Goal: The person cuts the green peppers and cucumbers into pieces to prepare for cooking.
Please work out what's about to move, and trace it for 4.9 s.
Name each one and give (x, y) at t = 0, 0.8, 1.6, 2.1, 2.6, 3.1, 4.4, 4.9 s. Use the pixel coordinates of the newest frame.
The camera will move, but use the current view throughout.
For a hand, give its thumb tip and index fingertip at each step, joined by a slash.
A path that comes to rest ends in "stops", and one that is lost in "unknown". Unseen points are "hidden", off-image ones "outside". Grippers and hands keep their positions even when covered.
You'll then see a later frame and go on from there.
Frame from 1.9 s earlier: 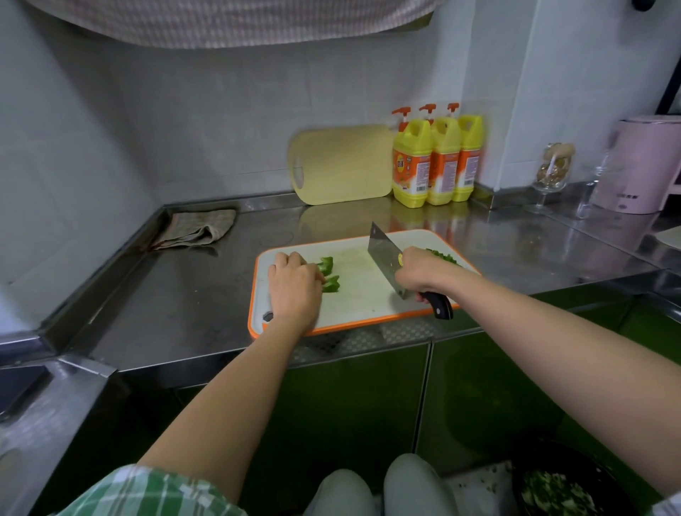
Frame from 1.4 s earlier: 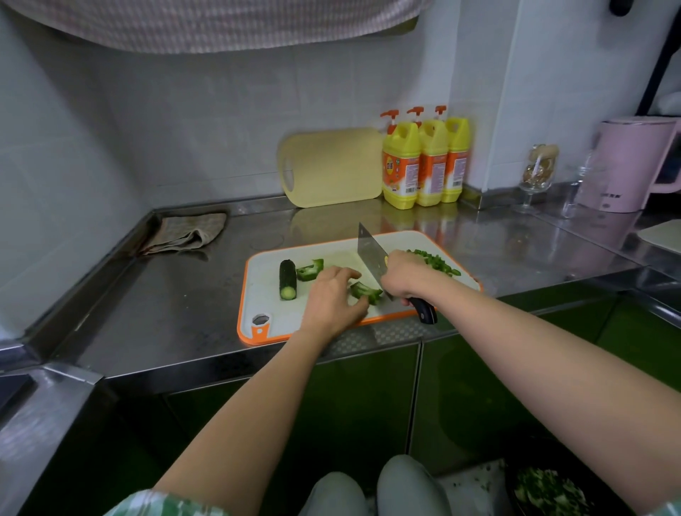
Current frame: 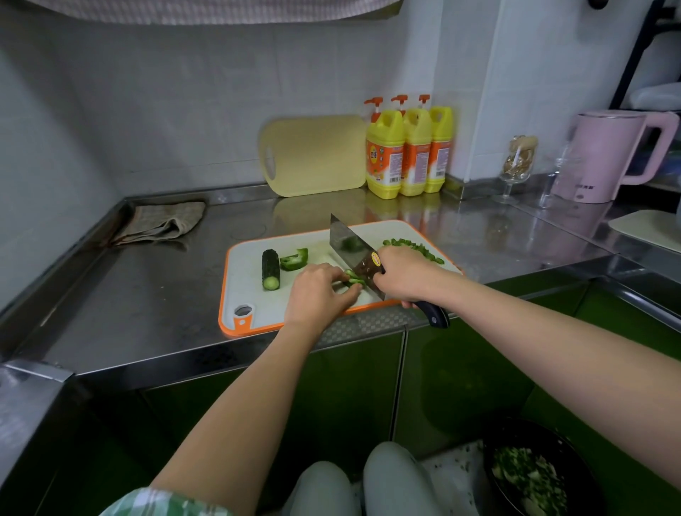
cleaver with black handle: (360, 256) (349, 253) (358, 255) (353, 254) (348, 246) (358, 253) (349, 236) (386, 225)
left hand: (358, 284)/(345, 283) (348, 285)/(341, 293) (348, 290)/(339, 290) (344, 289)/(340, 293) (340, 291)/(332, 294) (343, 284)/(336, 291) (346, 281)/(338, 285) (340, 283)/(366, 254)
right hand: (382, 270)/(386, 275) (374, 272)/(374, 277) (376, 271)/(377, 277) (371, 278)/(372, 284) (365, 267)/(362, 271) (378, 268)/(375, 272) (365, 257)/(363, 263) (396, 246)/(389, 247)

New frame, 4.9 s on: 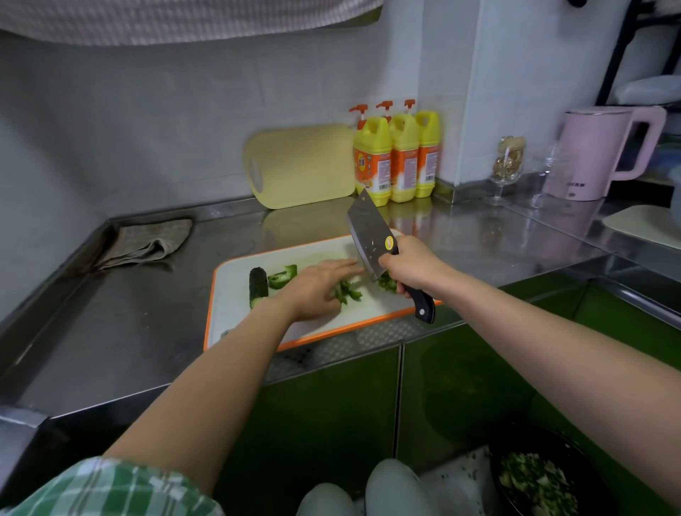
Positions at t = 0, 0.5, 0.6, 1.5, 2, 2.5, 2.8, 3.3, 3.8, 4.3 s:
cleaver with black handle: (376, 237) (360, 253) (353, 252) (351, 261) (352, 267) (352, 269) (349, 263) (348, 268) (348, 256) (341, 269)
left hand: (331, 300)/(357, 268) (332, 287)/(330, 287) (337, 290)/(332, 281) (346, 289)/(340, 282) (347, 294)/(341, 285) (351, 290)/(342, 285) (351, 293)/(342, 286) (349, 293)/(342, 286) (346, 292)/(339, 278) (335, 289)/(336, 284)
right hand: (387, 259)/(380, 260) (378, 270)/(376, 275) (373, 269)/(372, 274) (372, 277)/(375, 282) (380, 285)/(381, 293) (381, 288)/(383, 299) (370, 280)/(370, 283) (378, 283)/(377, 291) (367, 272)/(367, 276) (365, 288)/(366, 295)

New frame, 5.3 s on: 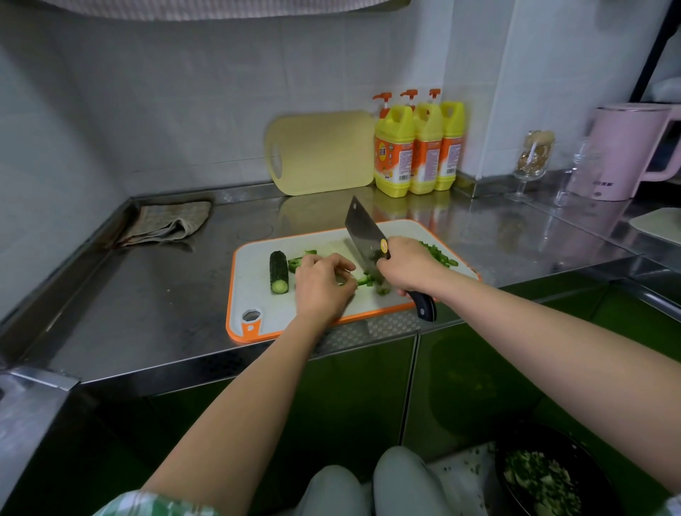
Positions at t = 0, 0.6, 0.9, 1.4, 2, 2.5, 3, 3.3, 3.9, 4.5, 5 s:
cleaver with black handle: (369, 241) (367, 247) (365, 258) (366, 248) (368, 252) (369, 256) (368, 246) (361, 259) (360, 261) (362, 266) (373, 260)
green pepper piece: (365, 281) (360, 282) (360, 282) (359, 282) (346, 286) (364, 280) (361, 282) (361, 283) (359, 285) hidden hidden
left hand: (350, 277)/(352, 266) (352, 274)/(350, 275) (352, 274)/(350, 274) (353, 274)/(352, 273) (338, 284)/(335, 275) (357, 275)/(352, 276) (353, 277)/(352, 278) (354, 279)/(351, 278) (353, 281)/(351, 280) (335, 271)/(338, 267) (321, 269)/(316, 249)
right hand: (386, 259)/(385, 263) (385, 265)/(385, 271) (395, 271)/(395, 281) (390, 264)/(389, 269) (388, 269)/(385, 273) (393, 272)/(392, 278) (392, 262)/(389, 266) (387, 273)/(385, 279) (384, 275)/(384, 282) (380, 281)/(378, 284) (394, 274)/(395, 276)

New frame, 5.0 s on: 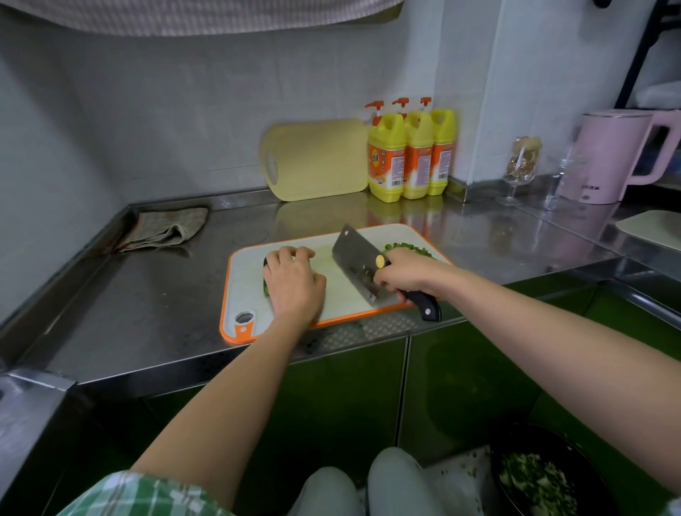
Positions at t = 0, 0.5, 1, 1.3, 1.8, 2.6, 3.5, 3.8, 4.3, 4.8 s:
cleaver with black handle: (363, 263) (349, 265) (375, 255) (374, 257) (367, 248) (362, 262) (363, 261) (355, 263) (346, 254) (361, 250)
green pepper piece: hidden (302, 261) (331, 269) (338, 272) (337, 274) (337, 277) (344, 272) (342, 274) stops
left hand: (312, 272)/(308, 253) (307, 263)/(295, 248) (333, 265)/(336, 261) (352, 289)/(343, 260) (351, 274)/(331, 257) (345, 275)/(331, 265) (352, 273)/(334, 256) (348, 276)/(329, 266) (345, 280)/(332, 265) (341, 279)/(328, 264)
right hand: (383, 277)/(384, 278) (370, 278)/(372, 280) (398, 269)/(390, 272) (396, 270)/(392, 274) (387, 268)/(385, 271) (382, 279)/(382, 281) (381, 278)/(384, 280) (375, 278)/(377, 283) (373, 272)/(371, 278) (386, 268)/(384, 272)

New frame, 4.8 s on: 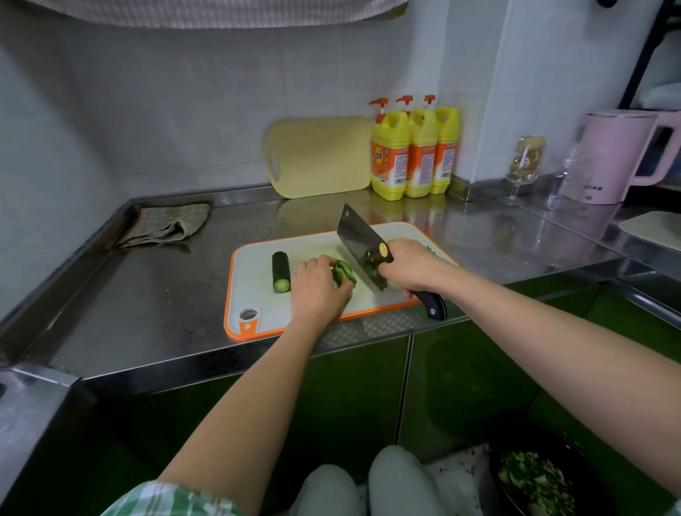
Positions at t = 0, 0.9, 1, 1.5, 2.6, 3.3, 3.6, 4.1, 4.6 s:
cleaver with black handle: (366, 248) (352, 255) (351, 252) (359, 245) (347, 258) (358, 226) (369, 248) stops
left hand: (346, 277)/(332, 262) (343, 275)/(337, 262) (344, 277)/(338, 262) (344, 267)/(341, 280) (345, 271)/(339, 284) (313, 271)/(310, 263) (340, 273)/(333, 258) (338, 266)/(336, 261) (347, 273)/(343, 263)
right hand: (391, 266)/(389, 270) (379, 275)/(377, 280) (377, 271)/(375, 274) (378, 264)/(378, 270) (373, 280)/(371, 288) (374, 250)/(373, 258) (390, 264)/(390, 269) stops

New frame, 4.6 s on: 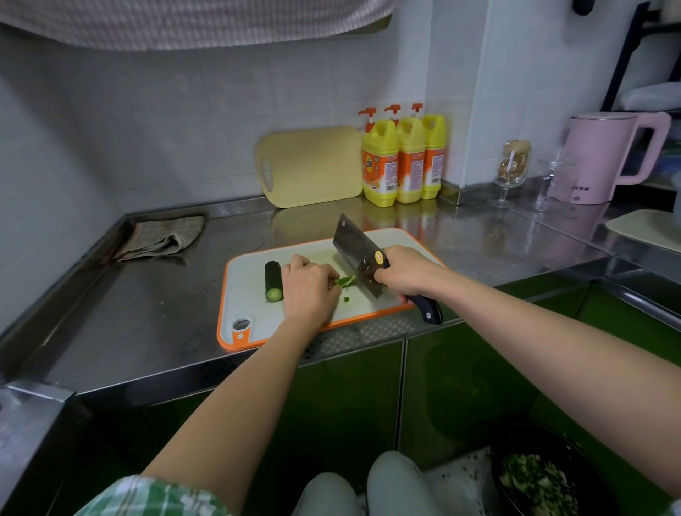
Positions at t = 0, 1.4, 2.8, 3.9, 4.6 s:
cleaver with black handle: (363, 255) (365, 257) (350, 265) (375, 231) (387, 242)
green pepper piece: (343, 281) (349, 281) (349, 289) (348, 287) (359, 283)
left hand: (338, 280)/(334, 271) (343, 267)/(334, 264) (334, 270)/(331, 272) (334, 271)/(331, 261) (351, 282)/(368, 275)
right hand: (384, 272)/(382, 278) (388, 273)/(391, 277) (372, 280)/(377, 287) (389, 250)/(387, 257) (400, 261)/(400, 267)

